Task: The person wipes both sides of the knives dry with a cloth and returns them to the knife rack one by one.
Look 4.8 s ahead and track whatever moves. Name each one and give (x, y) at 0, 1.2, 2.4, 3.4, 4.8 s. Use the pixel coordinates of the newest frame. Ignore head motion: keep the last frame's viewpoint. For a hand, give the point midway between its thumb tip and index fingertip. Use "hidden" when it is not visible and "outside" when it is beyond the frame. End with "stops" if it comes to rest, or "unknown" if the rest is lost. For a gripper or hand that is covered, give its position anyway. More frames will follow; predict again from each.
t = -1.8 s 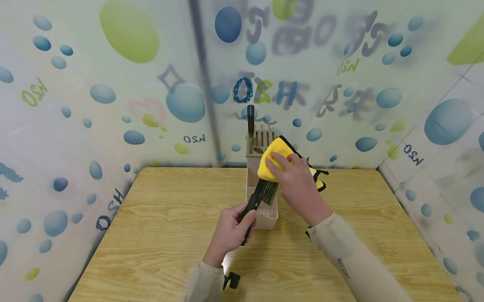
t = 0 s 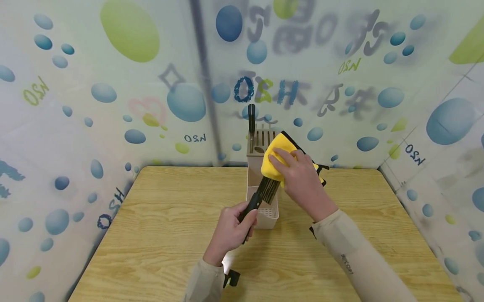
black-handled cleaver: (264, 190) (264, 183) (257, 169) (257, 167) (260, 155)
yellow cloth with black trim: (284, 158) (297, 161) (314, 169) (315, 184) (319, 210)
left hand: (253, 217) (250, 213) (243, 199) (240, 192) (241, 173)
right hand: (273, 163) (296, 158) (314, 163) (311, 183) (296, 209)

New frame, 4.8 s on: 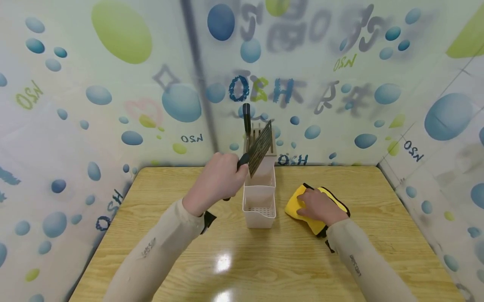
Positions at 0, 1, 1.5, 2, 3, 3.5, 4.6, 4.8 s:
black-handled cleaver: (254, 155) (257, 149) (258, 145) (260, 141) (263, 140) (265, 137) (264, 130) (265, 130)
left hand: (235, 173) (238, 159) (239, 150) (241, 144) (248, 143) (249, 138) (251, 116) (253, 114)
right hand: (294, 208) (270, 182) (266, 180) stops

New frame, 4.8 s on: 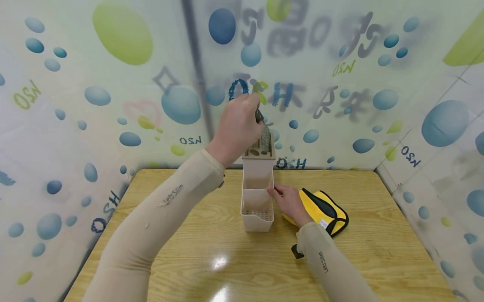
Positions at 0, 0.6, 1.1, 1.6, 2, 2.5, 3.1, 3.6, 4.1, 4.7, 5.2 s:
black-handled cleaver: (265, 134) (265, 134) (266, 132) (265, 129) (264, 112) (265, 109) (270, 108) (271, 111) (272, 114) (273, 118) (274, 120)
left hand: (253, 118) (255, 114) (256, 112) (258, 110) (260, 107) (262, 103) (267, 104) (269, 108) (270, 110) (270, 114) (270, 118)

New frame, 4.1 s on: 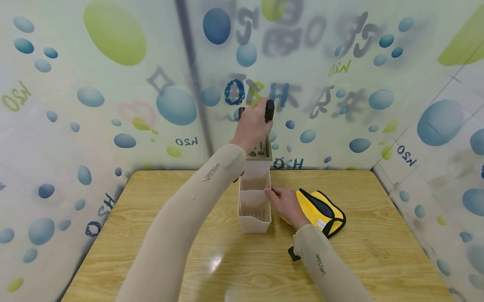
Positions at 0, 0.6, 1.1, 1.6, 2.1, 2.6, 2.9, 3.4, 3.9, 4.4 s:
black-handled cleaver: (268, 115) (269, 119) (270, 121) (270, 124) (269, 125) (270, 126) (269, 127) (269, 131) stops
left hand: (266, 110) (267, 114) (267, 119) (266, 122) (265, 125) (265, 125) (264, 126) (265, 131) (258, 142) (232, 158)

